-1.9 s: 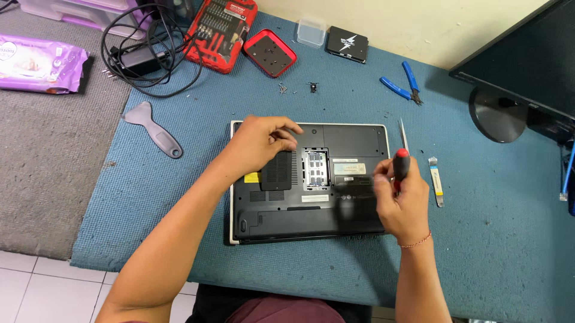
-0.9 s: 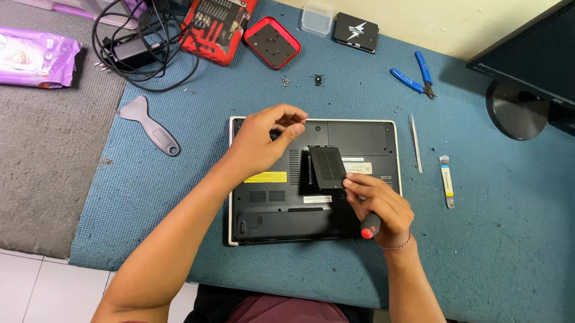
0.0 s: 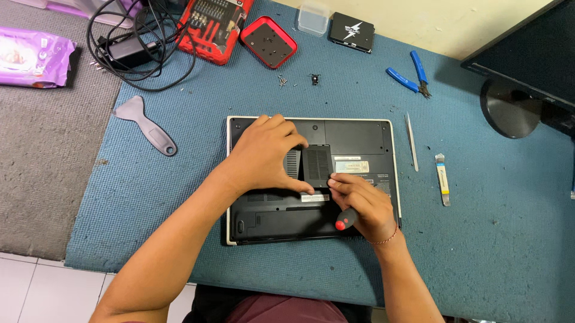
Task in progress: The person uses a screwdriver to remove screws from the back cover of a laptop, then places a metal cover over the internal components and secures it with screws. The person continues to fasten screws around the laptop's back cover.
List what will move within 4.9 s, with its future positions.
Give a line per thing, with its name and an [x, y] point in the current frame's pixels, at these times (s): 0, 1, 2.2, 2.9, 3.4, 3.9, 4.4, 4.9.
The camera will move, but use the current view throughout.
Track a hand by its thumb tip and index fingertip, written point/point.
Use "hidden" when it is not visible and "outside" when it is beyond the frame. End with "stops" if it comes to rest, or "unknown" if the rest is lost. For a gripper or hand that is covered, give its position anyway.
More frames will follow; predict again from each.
red and black screwdriver: [348, 216] [339, 187] [378, 172] [342, 158] [344, 173] [338, 158] [366, 168] [365, 170]
left hand: [312, 190]/[302, 147] [307, 190]/[305, 158] [312, 180]/[322, 159] [323, 191]/[317, 161] [304, 193]/[312, 154] [310, 192]/[312, 157] [313, 184]/[317, 159] [314, 179]/[322, 152]
right hand: [330, 186]/[345, 208] [335, 190]/[343, 190] [359, 174]/[371, 170] [330, 188]/[345, 178] [322, 197]/[339, 188] [324, 193]/[341, 175] [353, 178]/[357, 163] [348, 181]/[353, 165]

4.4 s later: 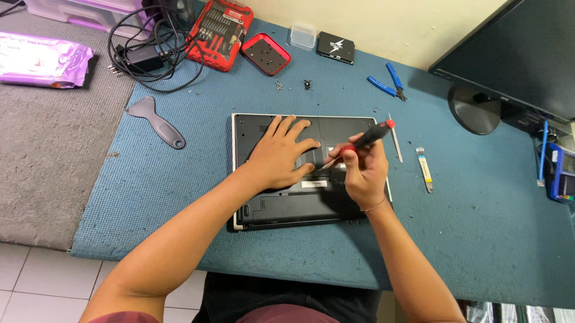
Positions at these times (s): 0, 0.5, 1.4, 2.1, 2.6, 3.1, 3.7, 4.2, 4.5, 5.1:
red and black screwdriver: [359, 144] [358, 148] [345, 167] [345, 155] [343, 157] [351, 151] [355, 155] [351, 158] [350, 153] [341, 157]
left hand: [312, 167]/[315, 146] [313, 164]/[319, 139] [369, 159]/[364, 161] [352, 141]/[379, 146] [367, 149]/[364, 147] [365, 155]/[370, 152] [367, 158]/[377, 149] [370, 157]/[383, 129] [347, 145]/[391, 144] [368, 151]/[372, 145]
right hand: [348, 152]/[351, 141] [344, 157]/[347, 145] [323, 191]/[329, 165] [335, 177]/[333, 156] [319, 174]/[326, 163] [321, 174]/[343, 160] [322, 177]/[334, 161] [324, 176]/[327, 166] [336, 170]/[332, 129] [327, 179]/[336, 160]

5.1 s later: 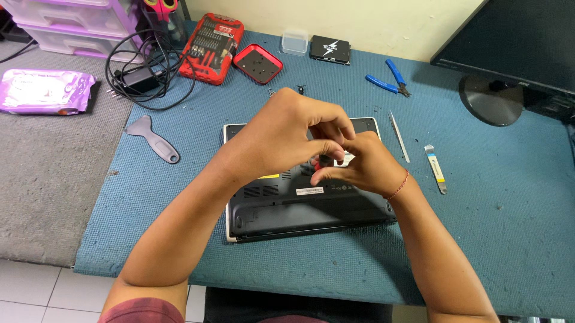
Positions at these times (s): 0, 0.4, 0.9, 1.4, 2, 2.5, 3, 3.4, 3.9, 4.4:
red and black screwdriver: [323, 161] [363, 113] [309, 104] [306, 101] [309, 105] [312, 103] [317, 99] [319, 99] [319, 98] [324, 95]
bunch of small screws: [272, 93] [272, 93] [272, 93] [271, 90] [276, 95] [282, 92] [288, 86] [292, 86] [292, 85] [297, 80]
left hand: [344, 152]/[347, 145] [281, 54]/[275, 27] [255, 86]/[258, 79] [254, 93]/[257, 85] [260, 93]/[263, 90] [273, 95]/[275, 85] [275, 76]/[277, 75] [288, 89]/[291, 77] [280, 81]/[282, 78] [289, 78]/[289, 76]
right hand: [316, 185]/[325, 164] [345, 120]/[352, 109] [314, 114]/[312, 102] [310, 109]/[310, 100] [314, 112]/[315, 105] [319, 110]/[317, 104] [327, 105]/[326, 101] [328, 105]/[328, 101] [328, 104]/[329, 98] [331, 98]/[332, 95]

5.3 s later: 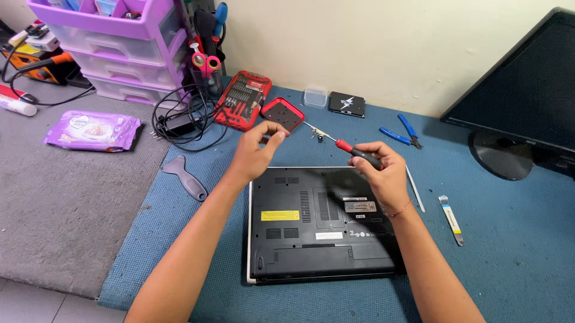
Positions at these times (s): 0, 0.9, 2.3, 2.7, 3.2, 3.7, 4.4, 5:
red and black screwdriver: [347, 147] [329, 138] [310, 117] [264, 129] [261, 137] [253, 140] [256, 137] [252, 140]
bunch of small screws: [317, 133] [291, 150] [275, 141] [250, 154] [249, 162] hidden hidden hidden
left hand: [284, 134]/[287, 132] [277, 154]/[281, 150] [239, 160]/[252, 143] [244, 174]/[248, 167] [242, 175]/[246, 168] [253, 125]/[246, 112] [250, 127]/[261, 125] [235, 124]/[264, 130]
right hand: [354, 160]/[356, 147] [346, 135]/[340, 130] [315, 113]/[309, 111] [257, 130]/[261, 127] [253, 140]/[256, 136] [251, 147]/[257, 141] [256, 149]/[257, 141] [254, 153]/[257, 151]

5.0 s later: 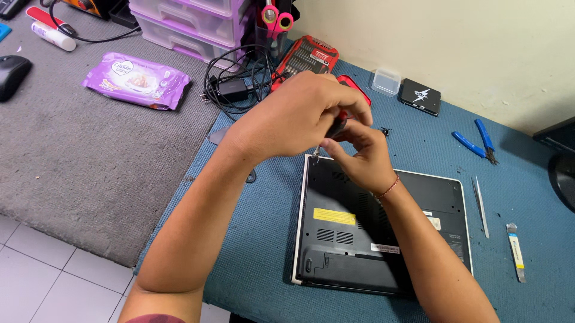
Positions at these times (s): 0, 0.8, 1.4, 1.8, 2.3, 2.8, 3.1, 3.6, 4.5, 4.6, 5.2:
red and black screwdriver: [332, 130] [336, 131] [336, 130] [337, 131] [333, 134] [333, 132] [338, 128] [332, 129] [336, 133] [347, 128] [417, 104]
left hand: [329, 111]/[363, 125] [354, 126]/[354, 117] [363, 130]/[361, 116] [334, 126]/[359, 133] [347, 120]/[354, 124] [352, 124]/[352, 123] [360, 130]/[364, 123] [345, 107]/[353, 113] [345, 123]/[362, 121] [361, 120]/[373, 106] [354, 130]/[352, 129]
right hand: [323, 142]/[326, 140] [317, 145]/[330, 142] [321, 144]/[332, 140] [327, 144]/[325, 141] [327, 144]/[327, 136] [313, 146]/[334, 131] [322, 144]/[336, 140] [324, 142]/[323, 137] [319, 147]/[327, 133] [329, 139]/[338, 128] [395, 104]/[407, 105]

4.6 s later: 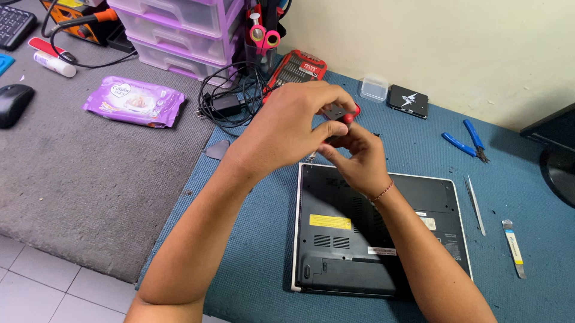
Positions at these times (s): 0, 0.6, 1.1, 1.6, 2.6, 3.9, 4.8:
red and black screwdriver: [333, 136] [398, 110] [405, 109] [419, 108] [418, 114] stops
bunch of small screws: hidden [350, 129] [350, 121] [365, 107] [360, 108] stops
left hand: [345, 129]/[354, 115] [341, 138]/[339, 137] [337, 118]/[332, 125] [331, 101]/[333, 107] [329, 105]/[330, 109] [335, 104]/[334, 108] [337, 107]/[334, 108]
right hand: [319, 148]/[327, 137] [378, 111]/[389, 111] [389, 105]/[399, 106] [421, 104]/[427, 100] [410, 112]/[423, 106] [419, 112]/[430, 107] [412, 113]/[425, 108]

